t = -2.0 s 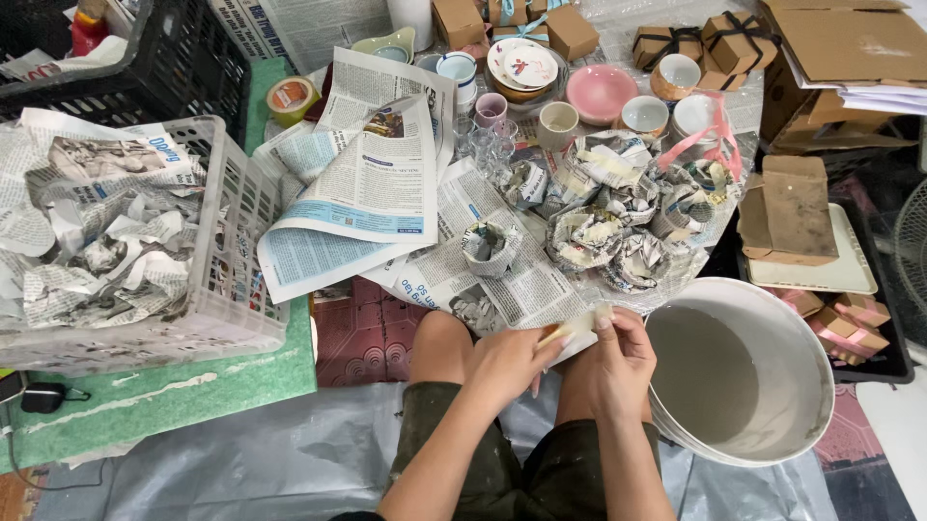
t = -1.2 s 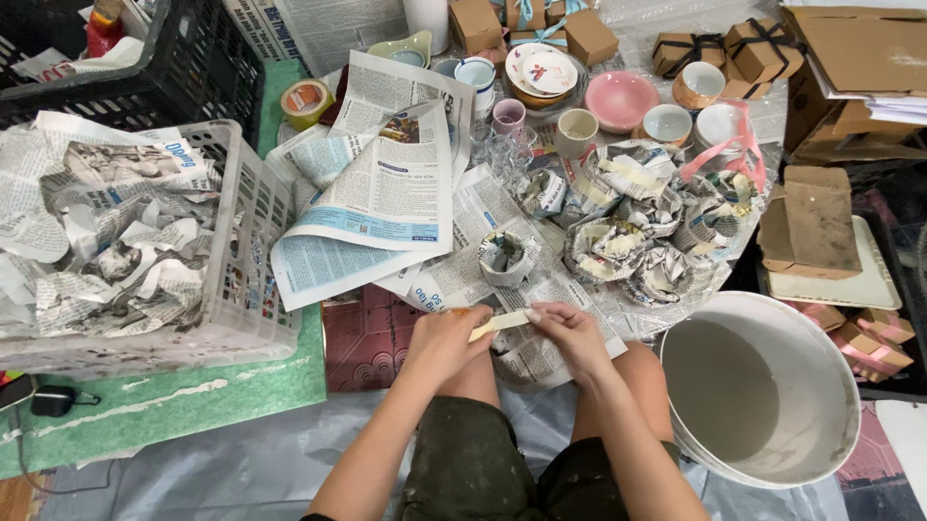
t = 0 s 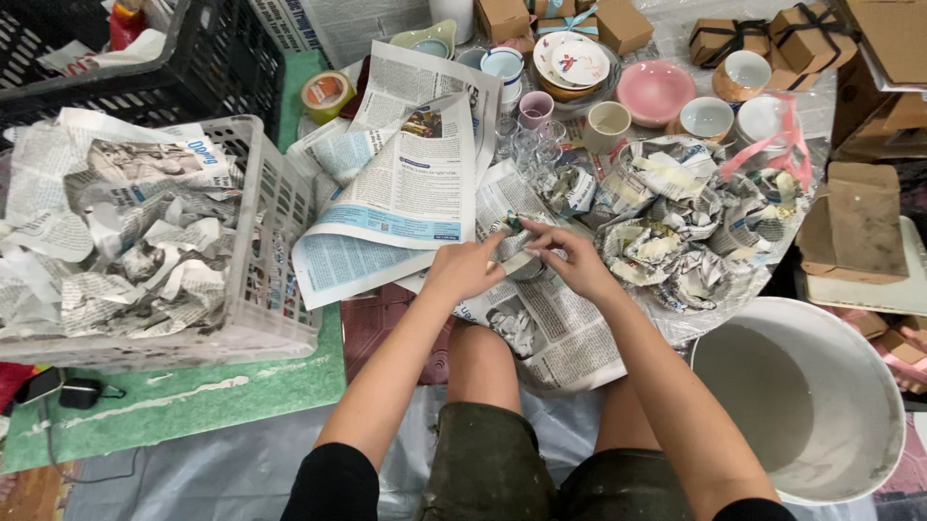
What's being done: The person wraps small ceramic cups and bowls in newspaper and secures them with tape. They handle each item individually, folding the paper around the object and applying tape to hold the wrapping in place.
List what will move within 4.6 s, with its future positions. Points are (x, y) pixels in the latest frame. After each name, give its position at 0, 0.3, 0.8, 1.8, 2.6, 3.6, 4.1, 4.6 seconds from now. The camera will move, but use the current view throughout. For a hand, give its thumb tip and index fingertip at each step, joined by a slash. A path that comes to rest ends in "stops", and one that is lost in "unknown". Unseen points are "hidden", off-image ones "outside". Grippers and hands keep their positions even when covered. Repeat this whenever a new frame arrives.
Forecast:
masking tape roll: (489, 288) (489, 278) (484, 262) (482, 262) (494, 300) (498, 311) (471, 307) (468, 295)
newspaper-wrapped cup: (514, 243) (520, 243) (515, 239) (514, 242) (526, 261) stops
left hand: (501, 269)/(503, 231) (507, 257)/(498, 250) (503, 274)/(498, 223) (500, 272)/(496, 232) (515, 307)/(510, 262) (529, 318)/(515, 304) (505, 316)/(487, 302) (499, 315)/(499, 299)
right hand: (539, 255)/(534, 249) (548, 248)/(541, 243) (546, 245)/(539, 239) (541, 247)/(535, 233) (568, 300)/(565, 297) (574, 284)/(571, 279) (573, 295)/(569, 290) (574, 303)/(573, 293)

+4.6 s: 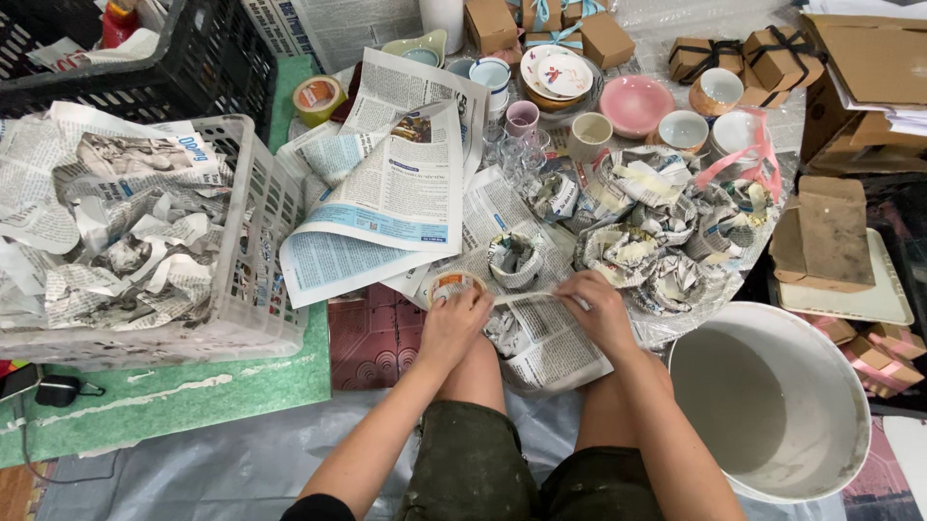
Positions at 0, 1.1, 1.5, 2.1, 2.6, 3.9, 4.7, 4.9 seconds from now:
masking tape roll: (456, 292) (457, 296) (450, 271) stops
left hand: (487, 312)/(486, 297) (487, 312)/(469, 308) (482, 285)/(506, 251) (497, 273)/(537, 250) (499, 275)/(536, 259) (497, 282)/(539, 251) (493, 280)/(534, 248) (493, 285)/(530, 240)
right hand: (560, 300)/(559, 290) (581, 270)/(577, 269) (569, 252)/(569, 248) (575, 256)/(571, 251) (574, 249)/(571, 242) (555, 236)/(548, 231) (552, 235)/(546, 224) (533, 249)/(533, 228)

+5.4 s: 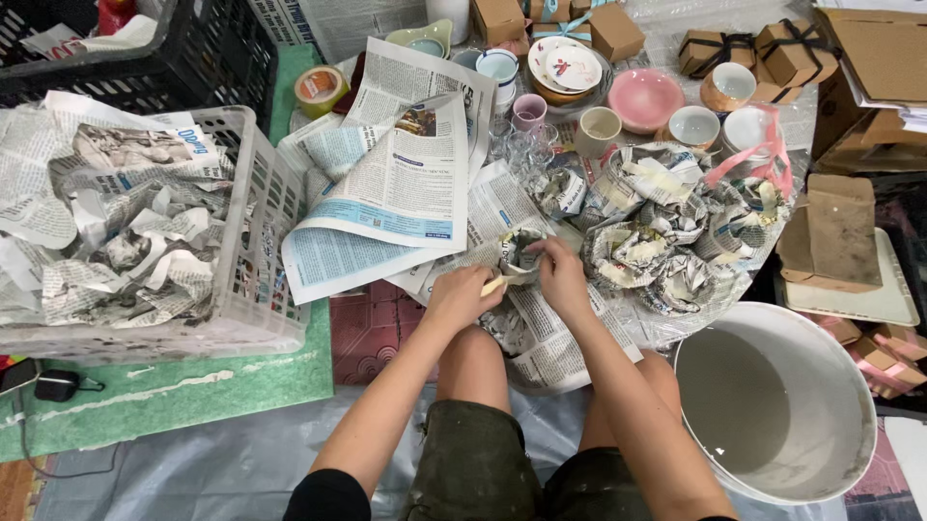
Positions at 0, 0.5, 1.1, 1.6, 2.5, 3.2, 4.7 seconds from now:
masking tape roll: (477, 287) (473, 278) (476, 277) (480, 288) (500, 295) (524, 300) (515, 284)
newspaper-wrapped cup: (521, 255) (521, 255) (541, 267) (543, 290) (572, 311) (581, 303) (554, 288)
left hand: (503, 289)/(491, 282) (499, 291)/(486, 285) (505, 297)/(492, 291) (499, 309)/(478, 301) (531, 317)/(514, 300) (562, 315)/(531, 301) (535, 288)/(532, 282)
right hand: (545, 258)/(535, 250) (520, 281)/(529, 265) (543, 290)/(550, 277) (565, 309)/(565, 304) (593, 320)/(585, 270) (605, 305)/(577, 293) (548, 295)/(549, 286)

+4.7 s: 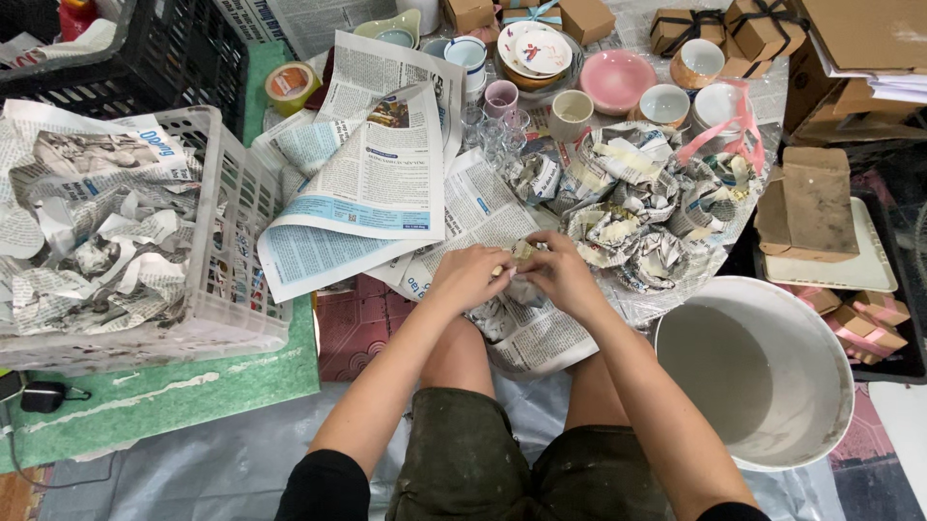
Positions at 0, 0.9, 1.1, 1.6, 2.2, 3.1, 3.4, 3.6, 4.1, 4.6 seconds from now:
masking tape roll: (490, 269) hidden hidden (468, 262) stops
newspaper-wrapped cup: (530, 272) (536, 274) (537, 281) (537, 287) (530, 284) (535, 306) (519, 289) (528, 286) (538, 288) (539, 242)
left hand: (510, 272)/(507, 267) (481, 230)/(474, 214) (497, 242)/(484, 208) (497, 267)/(492, 250) (491, 281)/(496, 259) (524, 292)/(523, 267) (501, 288)/(495, 258) (509, 296)/(501, 258) (489, 300)/(489, 268) (514, 255)/(499, 234)
right hand: (524, 279)/(524, 270) (533, 293)/(547, 245) (535, 300)/(546, 253) (535, 311)/(555, 268) (508, 311)/(567, 248) (524, 329)/(536, 275) (516, 349)/(559, 272) (537, 325)/(559, 285) (571, 306)/(570, 274) (559, 228)/(549, 217)

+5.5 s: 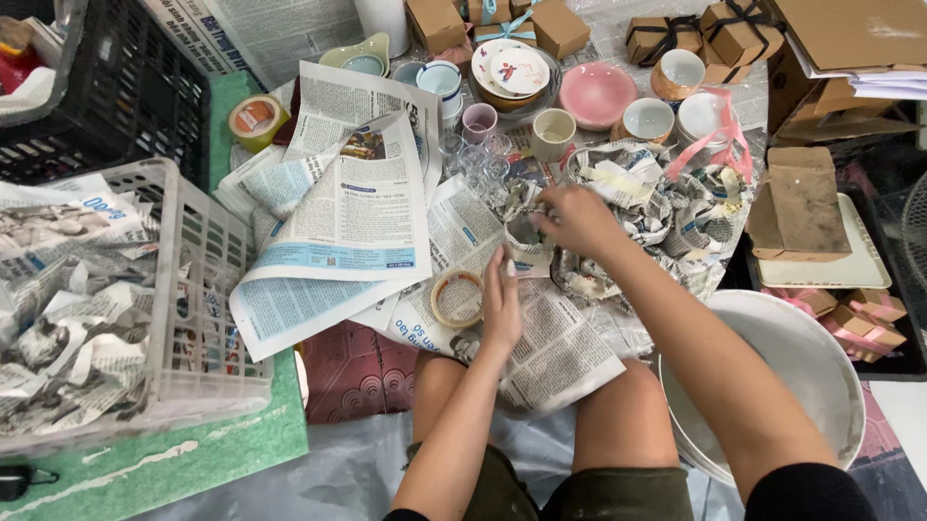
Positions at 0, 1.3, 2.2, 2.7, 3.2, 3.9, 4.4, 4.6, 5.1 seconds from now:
cream ceramic cup: (552, 135) (541, 137) (524, 305) (511, 306) (503, 305) (480, 305) hidden hidden hidden
newspaper sheet with blue band: (348, 229) (348, 229) (348, 229) (348, 229) (348, 233) (375, 241) (484, 262) (507, 294) (506, 331)
left hand: (508, 269)/(500, 247) (477, 250)/(480, 235) (474, 314)/(470, 300) (471, 305)/(463, 293) (388, 293)/(379, 263) (424, 303)/(426, 297) (389, 315)/(347, 288) (384, 289)/(379, 281) (340, 284)/(337, 274)
right hand: (535, 221)/(540, 205) (565, 168)/(568, 159) (534, 334)/(531, 324) (515, 338)/(520, 325) (499, 338)/(505, 311) (499, 294)/(489, 257) (593, 287)/(581, 268) (648, 287)/(627, 269) (677, 335)/(654, 309)

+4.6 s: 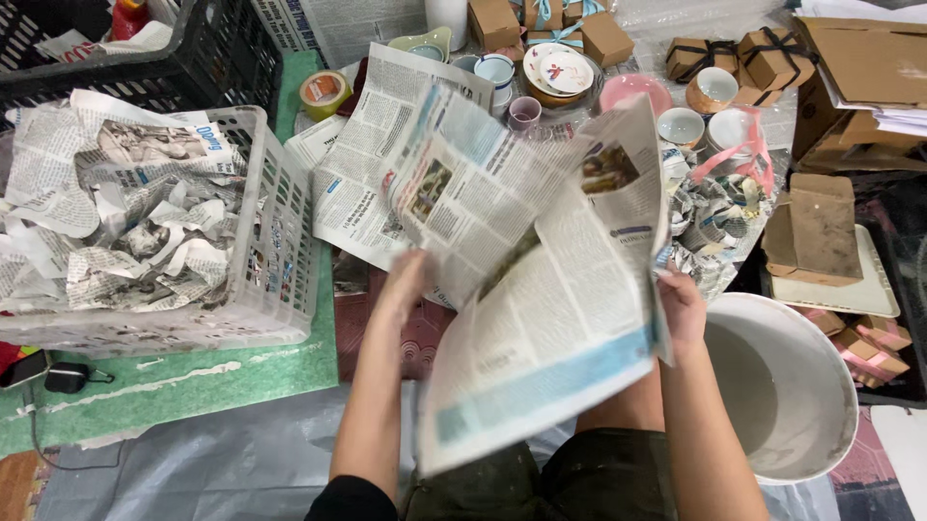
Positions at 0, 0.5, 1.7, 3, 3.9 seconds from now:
newspaper sheet with blue band: (536, 268) (532, 300) (451, 286) (441, 294) (448, 270)
left hand: (425, 249)/(419, 246) (389, 238)/(386, 229) (329, 177)/(304, 162) (490, 276)/(486, 226) (496, 246)/(492, 238)
right hand: (667, 271)/(649, 254) (688, 320)/(669, 299) (617, 286)/(646, 258) (511, 255)/(510, 244) (538, 270)/(536, 246)

